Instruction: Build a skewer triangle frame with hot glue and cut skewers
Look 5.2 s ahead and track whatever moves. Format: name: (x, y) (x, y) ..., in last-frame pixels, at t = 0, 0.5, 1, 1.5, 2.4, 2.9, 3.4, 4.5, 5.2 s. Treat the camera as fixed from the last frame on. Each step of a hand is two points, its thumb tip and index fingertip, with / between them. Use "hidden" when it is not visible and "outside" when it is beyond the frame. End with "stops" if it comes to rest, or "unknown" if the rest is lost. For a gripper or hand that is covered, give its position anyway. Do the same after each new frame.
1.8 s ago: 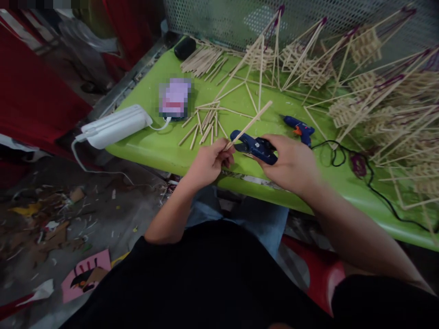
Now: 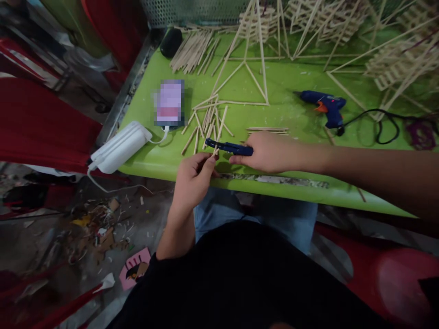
blue hand cutter: (230, 147) (228, 148) (263, 136) (395, 175) (354, 154) (312, 223) (292, 146) (253, 156) (250, 161)
wooden skewer: (221, 131) (217, 141) (222, 158) hidden hidden hidden hidden hidden hidden
small bunch of wooden skewers: hidden hidden hidden hidden (239, 174) (292, 194) (223, 128) (249, 130) (244, 134)
left hand: (214, 158)/(219, 162) (211, 172)/(210, 178) (218, 171)/(217, 175) (256, 150)/(253, 143) (242, 178)/(243, 172) (284, 203)/(290, 210) (232, 152)/(232, 146) (234, 170)/(239, 165) (234, 177)/(242, 180)
right hand: (227, 161)/(253, 163) (227, 161)/(251, 163) (255, 152)/(272, 156) (368, 183)/(377, 179) (373, 163)/(364, 153) (308, 198)/(305, 196) (292, 126)/(280, 110) (268, 156)/(257, 147) (266, 160)/(257, 156)

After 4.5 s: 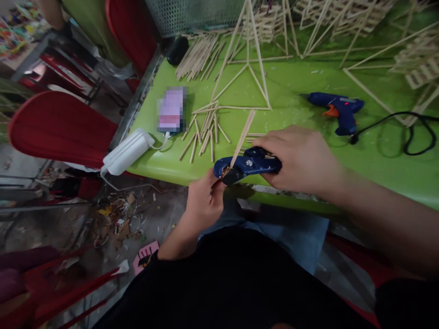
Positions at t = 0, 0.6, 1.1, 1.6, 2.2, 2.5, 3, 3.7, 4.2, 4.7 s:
blue hand cutter: (247, 164) (245, 169) (245, 169) (243, 170) (234, 157) (224, 151) (220, 152) (391, 103) (257, 145) (263, 151)
small bunch of wooden skewers: (242, 139) (237, 142) (236, 140) (233, 140) (215, 146) (205, 158) (203, 167) hidden hidden hidden
left hand: (226, 179)/(232, 174) (225, 186)/(233, 189) (226, 188)/(234, 184) (225, 187)/(232, 186) (216, 182)/(217, 181) (208, 175)/(210, 176) (207, 175)/(209, 174) (251, 155)/(264, 153) (196, 107)/(196, 110) (214, 108)/(208, 105)
right hand: (263, 165)/(251, 155) (261, 170)/(252, 165) (259, 169)/(253, 164) (258, 171)/(250, 164) (238, 166)/(254, 168) (229, 165)/(249, 166) (227, 168)/(249, 167) (368, 125)/(372, 129) (264, 152)/(268, 134) (274, 154)/(273, 137)

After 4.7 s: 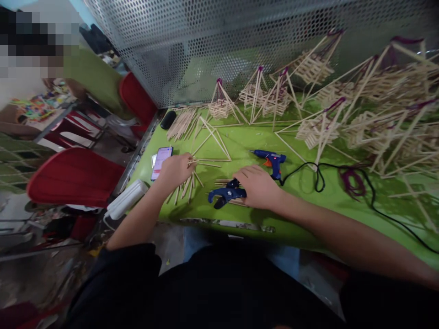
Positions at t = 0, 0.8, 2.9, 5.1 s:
blue hand cutter: (228, 193) (233, 193) (260, 171) (264, 185)
left hand: (193, 162)/(190, 159) (182, 163)/(180, 166) (188, 131)/(184, 123) (241, 206)/(239, 208)
right hand: (235, 195)/(234, 182) (236, 191)/(238, 180) (272, 172)/(269, 160) (238, 199)/(242, 194)

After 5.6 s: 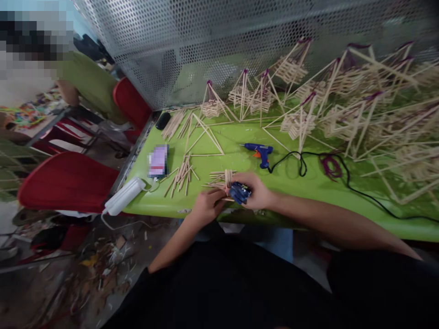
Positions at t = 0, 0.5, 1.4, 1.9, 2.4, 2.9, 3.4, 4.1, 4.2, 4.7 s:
blue hand cutter: (239, 192) (236, 208) (272, 202) (279, 197) (242, 179) (225, 173) (216, 181) (213, 189) (214, 190) (210, 193)
small bunch of wooden skewers: (227, 181) (220, 189) (221, 172) (186, 175) (195, 182) (189, 173) (201, 186) (205, 179) (204, 177) (198, 174)
left hand: (225, 197)/(229, 200) (218, 194)/(218, 202) (217, 198)/(218, 200) (196, 191)/(203, 188) (195, 191)/(205, 191) (193, 189)/(199, 178) (196, 193)/(203, 200) (198, 194)/(205, 204) (198, 194)/(204, 206) (194, 196)/(198, 211)
right hand: (229, 195)/(229, 193) (235, 195)/(231, 193) (285, 191)/(282, 191) (294, 190)/(271, 179) (252, 171)/(234, 160) (234, 171)/(217, 160) (219, 182)/(215, 168) (222, 187)/(213, 178) (223, 189)/(214, 179) (218, 193)/(217, 190)

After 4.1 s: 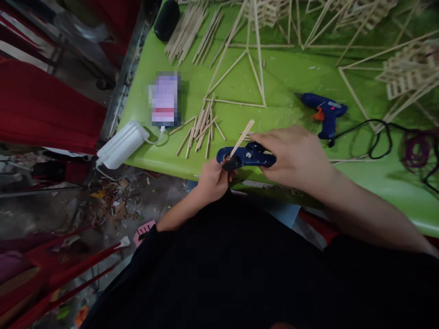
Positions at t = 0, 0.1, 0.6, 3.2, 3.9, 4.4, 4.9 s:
blue hand cutter: (247, 156) (247, 157) (240, 159) (425, 202) (395, 186) (369, 173) (262, 162)
small bunch of wooden skewers: (240, 141) (241, 138) (233, 131) hidden hidden hidden hidden
wooden skewer: hidden hidden hidden (331, 166) (333, 165) (315, 162) (243, 150)
left hand: (230, 161)/(233, 173) (231, 161)/(233, 177) (226, 164)/(225, 181) (293, 178)/(283, 174) (287, 172)/(284, 176) (257, 185)/(256, 190) (234, 170)/(237, 168)
right hand: (263, 156)/(248, 140) (263, 158)/(248, 142) (253, 162)/(248, 157) (368, 193)/(386, 187) unknown

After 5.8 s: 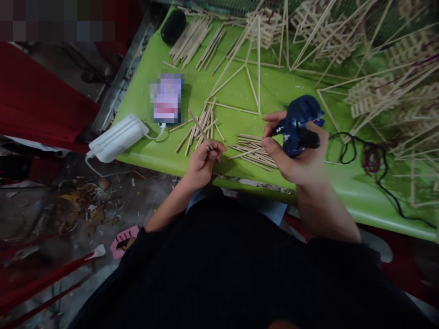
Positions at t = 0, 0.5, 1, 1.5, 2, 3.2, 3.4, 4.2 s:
blue hand cutter: (299, 125) (272, 122) (250, 137) (237, 157) (231, 160) (220, 158) (258, 142) hidden
wooden skewer: (199, 126) (215, 122) (229, 128) (237, 135) (230, 131) (205, 145) (216, 162) hidden
wooden skewer: (331, 164) (331, 164) (331, 164) (331, 164) (331, 164) hidden hidden (374, 156)
left hand: (217, 151)/(222, 150) (219, 147)/(224, 151) (223, 149)/(230, 152) (225, 161)/(219, 176) (219, 161)/(216, 176) (203, 162)/(204, 172) (215, 163)/(214, 169) (290, 155)/(287, 155)
right hand: (261, 143)/(262, 133) (264, 141)/(262, 113) (257, 145)/(251, 124) (248, 159)/(237, 145) (243, 163)/(237, 153) (215, 168)/(242, 172) (249, 156)/(272, 164) unknown

